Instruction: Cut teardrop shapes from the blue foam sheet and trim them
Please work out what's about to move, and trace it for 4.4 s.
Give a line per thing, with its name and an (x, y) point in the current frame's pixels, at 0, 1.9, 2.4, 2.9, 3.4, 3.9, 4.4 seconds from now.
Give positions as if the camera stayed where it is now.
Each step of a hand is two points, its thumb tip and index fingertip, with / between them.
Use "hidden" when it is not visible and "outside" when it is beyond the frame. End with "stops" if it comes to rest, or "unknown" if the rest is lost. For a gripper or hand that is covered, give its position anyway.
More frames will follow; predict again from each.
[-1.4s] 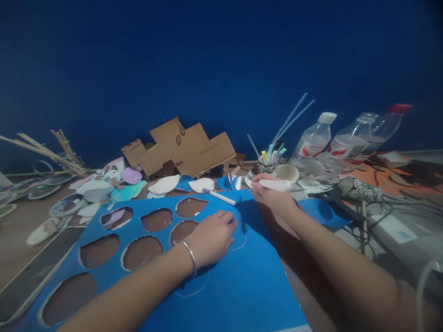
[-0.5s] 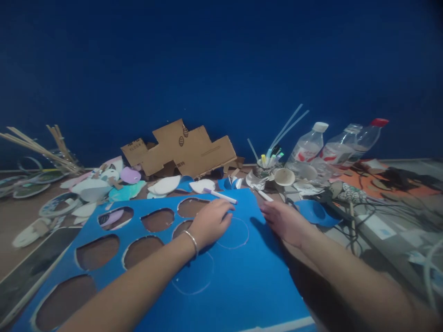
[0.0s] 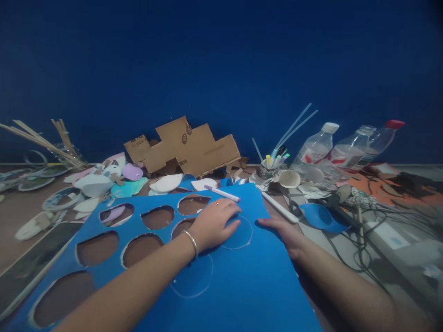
teardrop foam cutout: (237, 232) (211, 201) (214, 208) (209, 205) (213, 206) (215, 208) (216, 211)
left hand: (240, 221)/(242, 213) (204, 181)/(224, 182) (205, 188)/(223, 195) (203, 190)/(213, 195) (204, 188)/(216, 198) (211, 186)/(223, 194) (216, 187)/(224, 204)

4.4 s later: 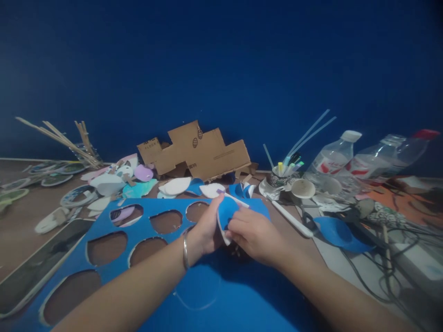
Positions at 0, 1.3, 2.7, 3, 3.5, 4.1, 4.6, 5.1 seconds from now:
teardrop foam cutout: (225, 218) (237, 214) (226, 216) (237, 197) (234, 197) (235, 199) (235, 199) (233, 208)
blue peel-off film piece: (229, 212) (245, 198) hidden hidden hidden hidden hidden hidden
left hand: (226, 193)/(234, 212) (242, 246)/(250, 209) (230, 199)/(233, 195) (226, 193)/(236, 188) (241, 207)/(228, 181) (242, 207)/(229, 180) (243, 209)/(229, 181) (241, 209)/(232, 187)
right hand: (227, 231)/(237, 241) (255, 191)/(257, 204) (245, 221)/(233, 215) (245, 212)/(240, 207) (252, 211)/(245, 213) (254, 212)/(248, 216) (253, 212)/(248, 216) (247, 224)/(248, 231)

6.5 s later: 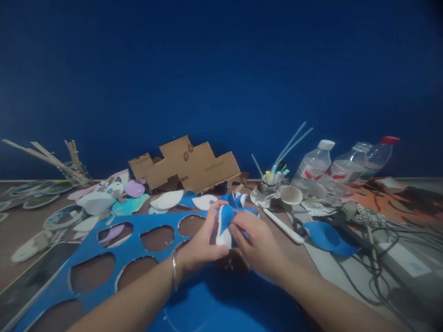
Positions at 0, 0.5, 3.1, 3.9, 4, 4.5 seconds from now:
teardrop foam cutout: (224, 227) (221, 220) (208, 217) (214, 219) (217, 220) (220, 221)
blue peel-off film piece: (228, 218) (231, 223) (234, 211) (232, 204) (234, 201) (241, 201)
left hand: (230, 249)/(229, 204) (225, 242)/(222, 196) (217, 222)/(226, 212) (230, 237)/(235, 215) (228, 245)/(237, 222) (225, 236)/(235, 218)
right hand: (232, 223)/(239, 239) (228, 227)/(229, 229) (240, 211)/(244, 219) (240, 215)/(240, 226) (251, 205)/(248, 208) (247, 214)/(240, 208)

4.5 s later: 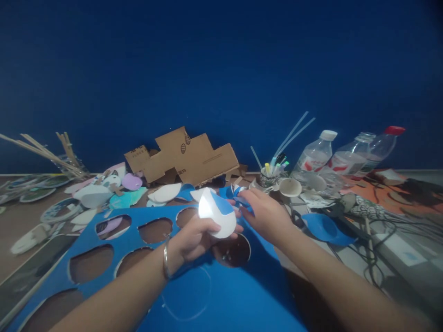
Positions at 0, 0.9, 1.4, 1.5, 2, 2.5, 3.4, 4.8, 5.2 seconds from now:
teardrop foam cutout: (217, 214) (219, 221) (227, 228) (227, 229) (230, 233) (230, 232) (229, 232) (219, 222) (212, 214)
left hand: (222, 228)/(232, 211) (228, 243)/(235, 233) (233, 243)/(239, 199) (234, 243)/(242, 202) (239, 247)/(251, 219) unknown
right hand: (244, 206)/(237, 201) (236, 218)/(233, 227) (236, 212)/(231, 215) (238, 213)/(232, 215) (240, 218)/(234, 220) (239, 217)/(233, 218) (241, 217)/(239, 218) (238, 210)/(234, 215) (235, 214)/(233, 219)

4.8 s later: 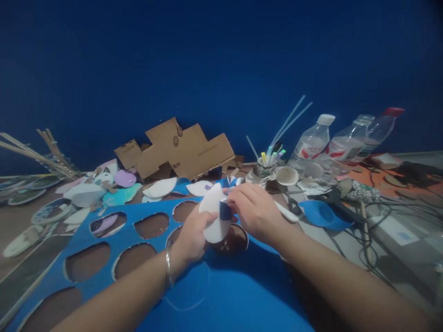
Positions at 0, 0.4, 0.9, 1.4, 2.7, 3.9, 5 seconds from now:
teardrop foam cutout: (214, 215) (207, 207) (207, 206) (211, 211) (210, 212) (209, 212) (211, 216)
left hand: (216, 211)/(220, 203) (212, 203)/(214, 183) (211, 202)/(216, 192) (213, 207)/(214, 205) (197, 187)/(224, 192) (206, 189)/(222, 194) (207, 189)/(223, 194)
right hand: (233, 201)/(230, 206) (230, 206)/(229, 211) (227, 211)/(223, 201) (228, 210)/(215, 197) (226, 216)/(220, 199) (228, 223)/(231, 225) (230, 221)/(232, 227)

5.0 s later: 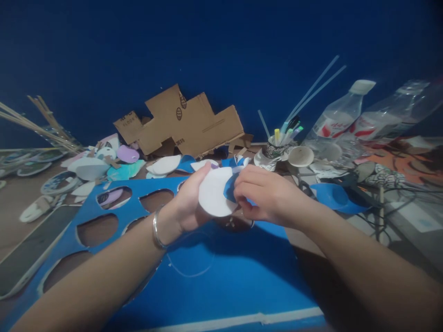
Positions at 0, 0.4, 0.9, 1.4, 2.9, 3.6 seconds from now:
teardrop foam cutout: (217, 193) (216, 190) (216, 189) (224, 200) (226, 195) (220, 188)
blue peel-off film piece: (233, 187) (234, 185) (233, 182) (240, 179) (242, 176) (260, 172)
left hand: (213, 164)/(230, 170) (210, 160)/(231, 175) (212, 162)/(231, 171) (227, 205)/(243, 195) (231, 200)/(241, 186) (226, 191)/(227, 179)
right hand: (238, 197)/(239, 204) (242, 196)/(241, 199) (234, 191)/(231, 196) (250, 171)/(246, 176) (240, 175)/(238, 173) (260, 169)/(262, 172)

